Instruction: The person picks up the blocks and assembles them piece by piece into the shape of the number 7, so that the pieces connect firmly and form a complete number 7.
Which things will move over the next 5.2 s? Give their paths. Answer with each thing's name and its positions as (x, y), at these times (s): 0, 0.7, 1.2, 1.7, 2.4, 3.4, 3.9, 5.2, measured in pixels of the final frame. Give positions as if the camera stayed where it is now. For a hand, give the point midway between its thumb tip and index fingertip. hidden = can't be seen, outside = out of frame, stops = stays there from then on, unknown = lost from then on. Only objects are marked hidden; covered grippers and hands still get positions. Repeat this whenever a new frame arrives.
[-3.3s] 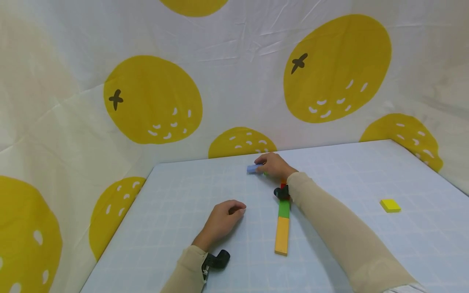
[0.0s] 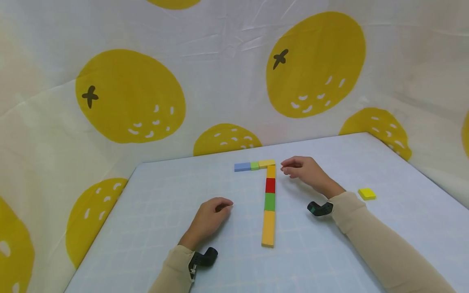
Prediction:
small yellow square block: (367, 194) (367, 194) (367, 194) (367, 194) (367, 194) (366, 193) (362, 188) (322, 176)
left hand: (230, 208) (230, 207) (230, 208) (230, 207) (230, 207) (224, 211) (215, 214) (218, 215)
right hand: (282, 168) (310, 174) (333, 172) (354, 172) (362, 183) (365, 193) (360, 188) (322, 174)

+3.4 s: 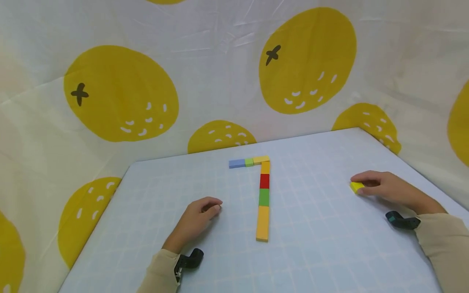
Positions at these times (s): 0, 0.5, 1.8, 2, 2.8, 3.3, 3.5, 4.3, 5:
small yellow square block: (358, 186) (353, 182) (315, 171) (305, 167) (289, 166) (281, 162) (280, 161) (267, 160) (255, 157)
left hand: (219, 208) (210, 210) (212, 212) (213, 213) (214, 213) (214, 213) (214, 213) (215, 214) (238, 224)
right hand: (356, 186) (351, 182) (315, 169) (304, 165) (286, 164) (279, 162) (278, 162) (266, 159) (254, 157)

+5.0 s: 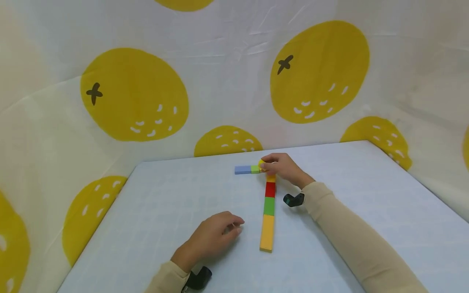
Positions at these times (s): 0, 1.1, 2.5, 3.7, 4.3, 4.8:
small yellow square block: (262, 164) (251, 161) (233, 161) (230, 168) stops
left hand: (242, 230) (271, 241) stops
right hand: (261, 164) (249, 160) (230, 162) (228, 168) stops

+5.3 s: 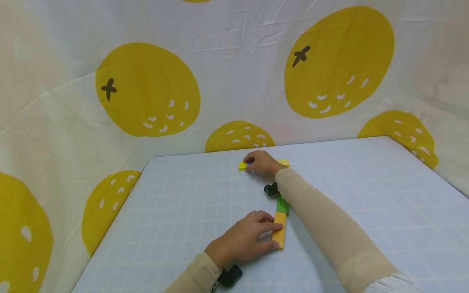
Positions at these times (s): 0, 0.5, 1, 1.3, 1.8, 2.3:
right hand: (243, 166) (244, 165) (255, 156) (264, 156) (287, 161) (301, 165)

